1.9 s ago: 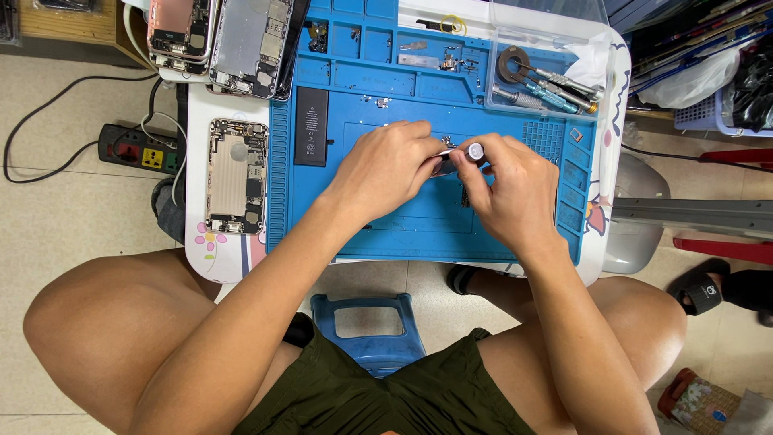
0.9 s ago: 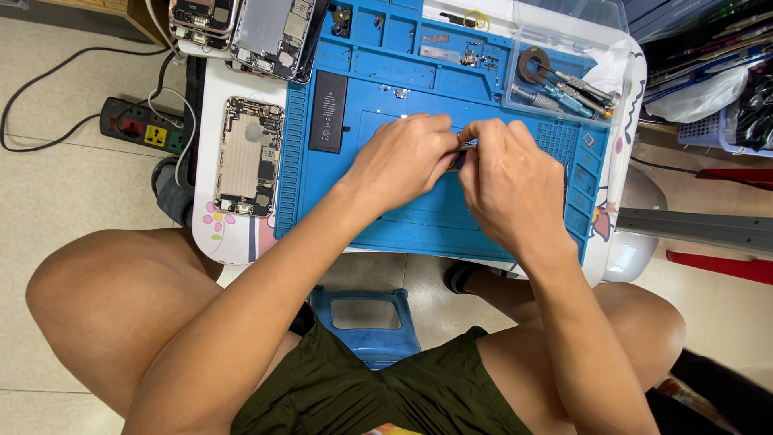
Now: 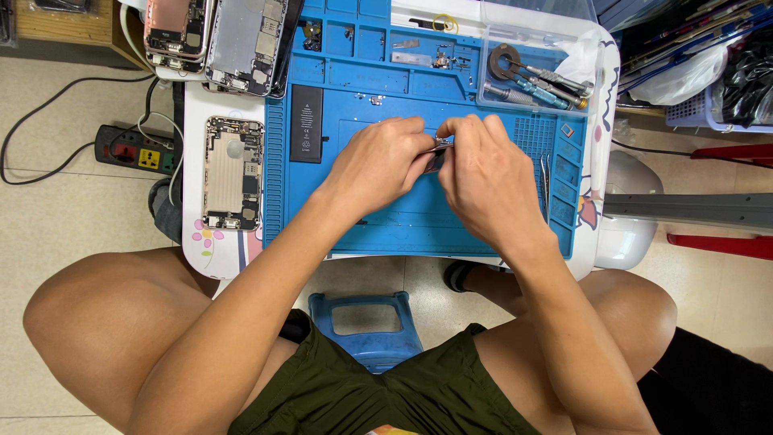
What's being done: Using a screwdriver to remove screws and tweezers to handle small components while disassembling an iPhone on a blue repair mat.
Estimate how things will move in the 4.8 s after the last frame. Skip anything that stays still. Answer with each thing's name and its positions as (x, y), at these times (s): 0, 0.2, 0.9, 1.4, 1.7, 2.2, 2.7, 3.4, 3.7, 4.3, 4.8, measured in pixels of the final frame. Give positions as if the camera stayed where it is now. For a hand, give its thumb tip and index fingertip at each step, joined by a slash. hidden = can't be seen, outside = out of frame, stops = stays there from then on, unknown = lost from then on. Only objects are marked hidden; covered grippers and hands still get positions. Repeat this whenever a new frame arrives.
silver precision screwdriver: (444, 145) (442, 145) (447, 153) (444, 155) (443, 159) (446, 152) (450, 154) (444, 159) stops
right hand: (451, 148)/(442, 138) (446, 139)/(444, 141) (446, 157)/(444, 145) (437, 165)/(445, 144) (446, 170)/(443, 149) (446, 159)/(446, 145) (448, 161)/(447, 144) (434, 163)/(440, 155) stops

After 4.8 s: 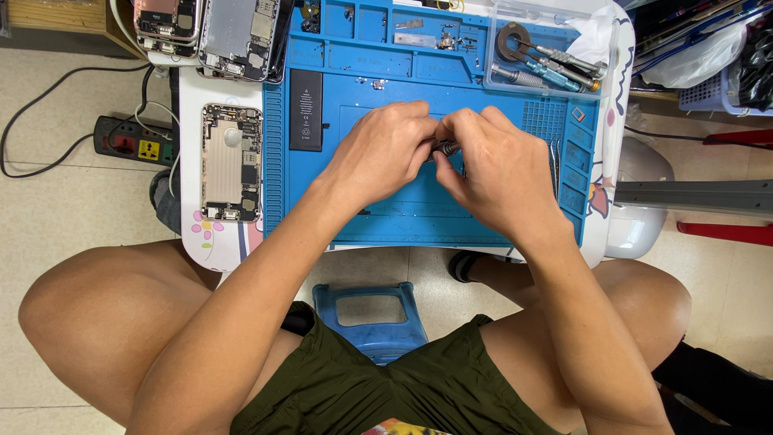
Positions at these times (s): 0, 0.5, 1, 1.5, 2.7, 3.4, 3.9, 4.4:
opened rose-gold iPhone housing: (431, 146) (430, 146) (431, 146) (422, 153) (411, 154) stops
left hand: (422, 137)/(426, 150) (421, 135)/(425, 147) (420, 139)/(423, 150) (403, 158)/(417, 153) stops

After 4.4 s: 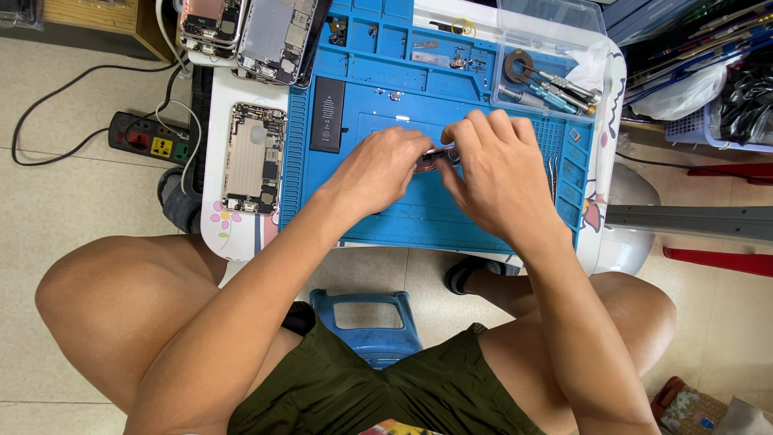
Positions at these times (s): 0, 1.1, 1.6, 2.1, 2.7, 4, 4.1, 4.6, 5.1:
silver precision screwdriver: (451, 155) hidden hidden (533, 319) (580, 67) (573, 60) stops
light blue precision screwdriver: (552, 99) (552, 99) (552, 99) (552, 99) (552, 99) (621, 90) (576, 142) (494, 150) (482, 147)
left hand: (411, 161)/(430, 152) (408, 162)/(422, 163) (410, 163)/(431, 151) (408, 164)/(419, 165) (406, 162)/(426, 157) (407, 159)/(424, 153) (412, 161)/(417, 160) stops

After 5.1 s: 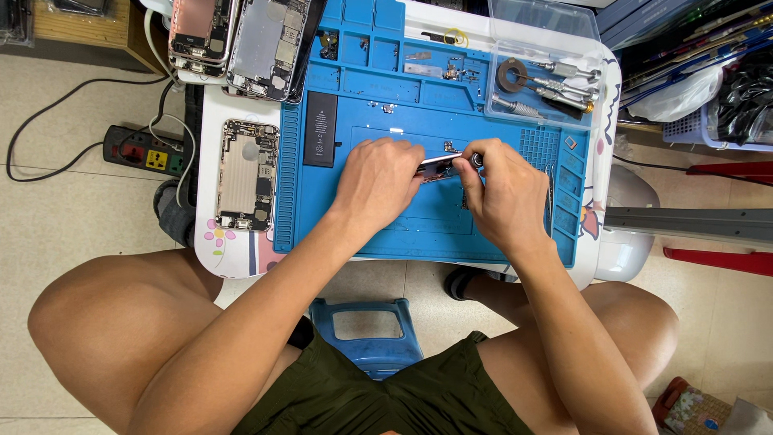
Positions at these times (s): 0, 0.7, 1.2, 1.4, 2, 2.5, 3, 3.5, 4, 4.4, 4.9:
opened rose-gold iPhone housing: (423, 169) (427, 170) (426, 171) (426, 169) (427, 171) (426, 170) (424, 171) (424, 171) (424, 169) (428, 168) (445, 168)
light blue precision screwdriver: (475, 161) (470, 160) (465, 158) (464, 156) (461, 158) (459, 157) (461, 164) (463, 164) (466, 168) (495, 167) (498, 165)
left hand: (412, 173)/(413, 171) (414, 173)/(412, 172) (413, 174)/(412, 173) (413, 173)/(411, 173) (414, 174)/(412, 172) (415, 173)/(412, 171) (414, 173)/(412, 172) (413, 174)/(412, 172) (417, 175)/(415, 169) (418, 176)/(423, 156) (444, 172)/(442, 168)
right hand: (458, 157)/(466, 157) (457, 153)/(461, 151) (461, 158)/(456, 149) (456, 157)/(457, 147) (456, 159)/(455, 150) (457, 160)/(459, 150) (461, 168)/(455, 157) (458, 161)/(458, 157) (463, 169)/(460, 161) (482, 169)/(486, 160) (480, 168)/(485, 155)

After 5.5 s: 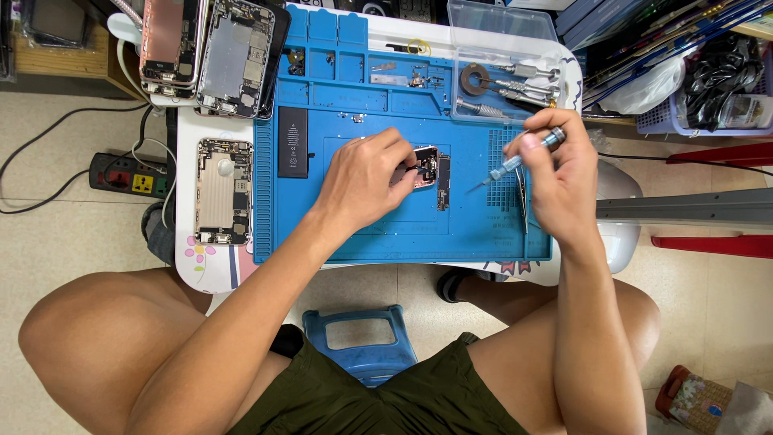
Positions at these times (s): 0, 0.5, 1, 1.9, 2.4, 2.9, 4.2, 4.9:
opened rose-gold iPhone housing: (408, 170) (416, 164) (406, 179) (401, 202) (402, 207) (402, 213) stops
light blue precision screwdriver: (522, 158) (481, 173) (463, 178) (478, 180) (484, 175) (490, 159) (474, 189) (485, 170)
left hand: (414, 169)/(409, 167) (423, 164)/(415, 164) (417, 175)/(413, 171) (414, 181)/(419, 165) (419, 193)/(419, 172) (421, 204)/(424, 180) (421, 196)/(418, 180) (421, 207)/(425, 182)
right hand: (524, 137)/(526, 126) (436, 179)/(454, 139) (436, 179)/(436, 170) (435, 175)/(438, 170) (445, 162)/(444, 165) (440, 173)/(452, 142) (442, 190)/(440, 183) (450, 182)/(443, 164)

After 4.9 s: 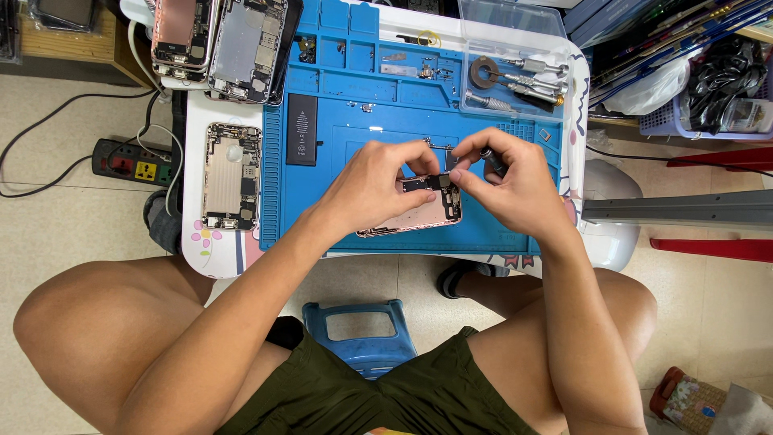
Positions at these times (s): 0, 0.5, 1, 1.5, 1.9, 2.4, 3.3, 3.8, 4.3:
opened rose-gold iPhone housing: (411, 205) (415, 201) (415, 196) (418, 173) (430, 162) (423, 166) stops
light blue precision screwdriver: (494, 162) (498, 158) (493, 164) (501, 168) (487, 187) (464, 161) (455, 159) stops
left hand: (429, 198)/(434, 173) (431, 190)/(439, 170) (431, 184)/(440, 162) (435, 161)/(440, 161) (427, 159)/(426, 162) (422, 161)/(419, 162) stops
right hand: (459, 174)/(453, 155) (454, 166)/(455, 138) (453, 166)/(454, 153) (463, 160)/(471, 135) (510, 160)/(479, 171) (446, 152)/(453, 161) (436, 151)/(442, 163) (432, 151)/(442, 162) (436, 151)/(443, 154)

